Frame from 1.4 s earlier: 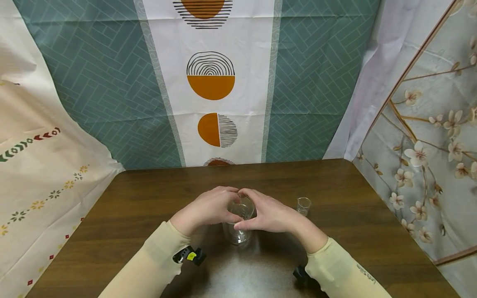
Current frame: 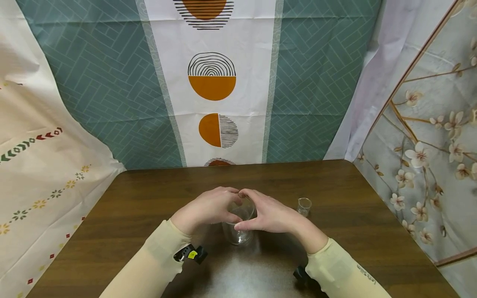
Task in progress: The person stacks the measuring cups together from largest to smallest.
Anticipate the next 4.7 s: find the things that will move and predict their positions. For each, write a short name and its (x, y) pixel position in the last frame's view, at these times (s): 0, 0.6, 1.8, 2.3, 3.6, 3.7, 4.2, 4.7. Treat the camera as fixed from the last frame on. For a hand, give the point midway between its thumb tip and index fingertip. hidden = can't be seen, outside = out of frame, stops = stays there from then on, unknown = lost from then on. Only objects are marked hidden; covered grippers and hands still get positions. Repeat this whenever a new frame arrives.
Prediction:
left hand: (239, 215) (234, 209) (229, 204) stops
right hand: (234, 210) (234, 211) (235, 209) (235, 209) (236, 209) (236, 209) (241, 208) (249, 204)

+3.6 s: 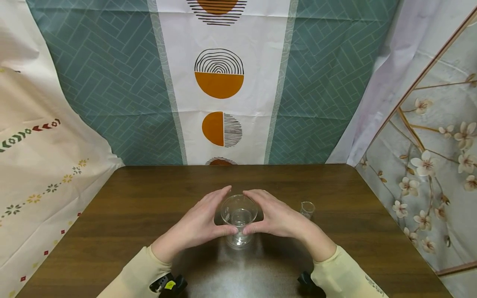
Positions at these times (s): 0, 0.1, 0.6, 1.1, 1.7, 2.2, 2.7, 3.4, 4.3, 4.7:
right hand: (240, 211) (241, 211) (245, 210) (254, 206) (263, 205) stops

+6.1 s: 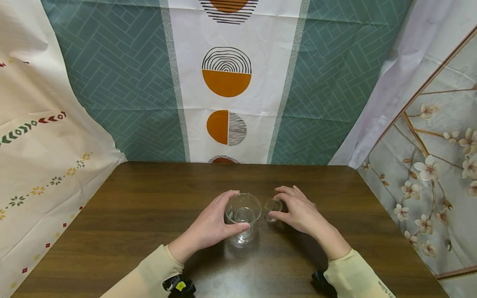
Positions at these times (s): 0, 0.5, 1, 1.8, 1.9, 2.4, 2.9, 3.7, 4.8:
small glass beaker: (273, 210) (272, 210) (270, 207) (269, 198) (269, 197) (268, 194) (267, 191) (257, 195) (249, 205)
right hand: (271, 208) (269, 208) (269, 206) (267, 196) (267, 195) unknown

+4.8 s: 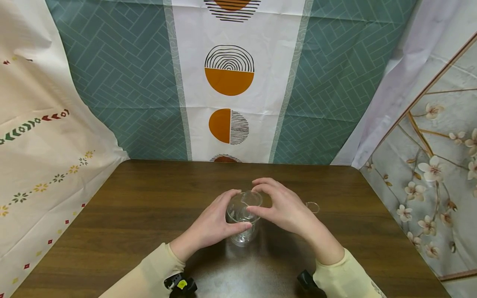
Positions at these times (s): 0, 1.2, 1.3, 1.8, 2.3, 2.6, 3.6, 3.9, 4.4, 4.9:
small glass beaker: (251, 204) (250, 209) (250, 209) (250, 209) (249, 209) (248, 210) (246, 214) stops
right hand: (247, 202) (246, 208) (245, 208) (245, 209) (244, 210) (243, 212) stops

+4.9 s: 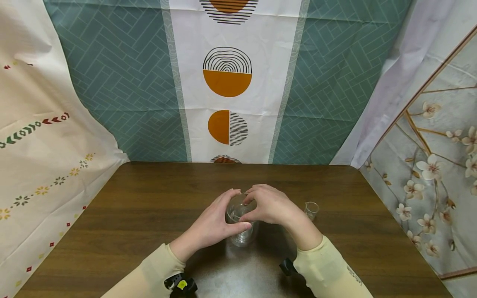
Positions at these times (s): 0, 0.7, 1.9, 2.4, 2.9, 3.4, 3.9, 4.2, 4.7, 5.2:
small glass beaker: (245, 215) (245, 217) (244, 230) stops
right hand: (241, 216) (241, 215) (248, 203) stops

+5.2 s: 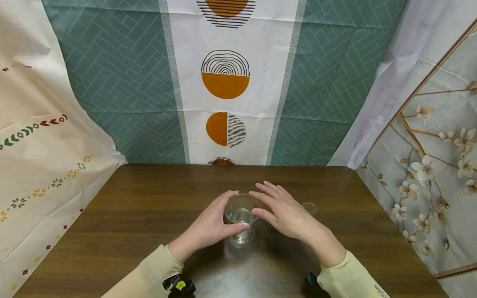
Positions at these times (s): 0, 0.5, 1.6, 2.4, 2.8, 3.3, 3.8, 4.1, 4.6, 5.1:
right hand: (249, 204) (251, 203) (263, 195) (274, 194) unknown

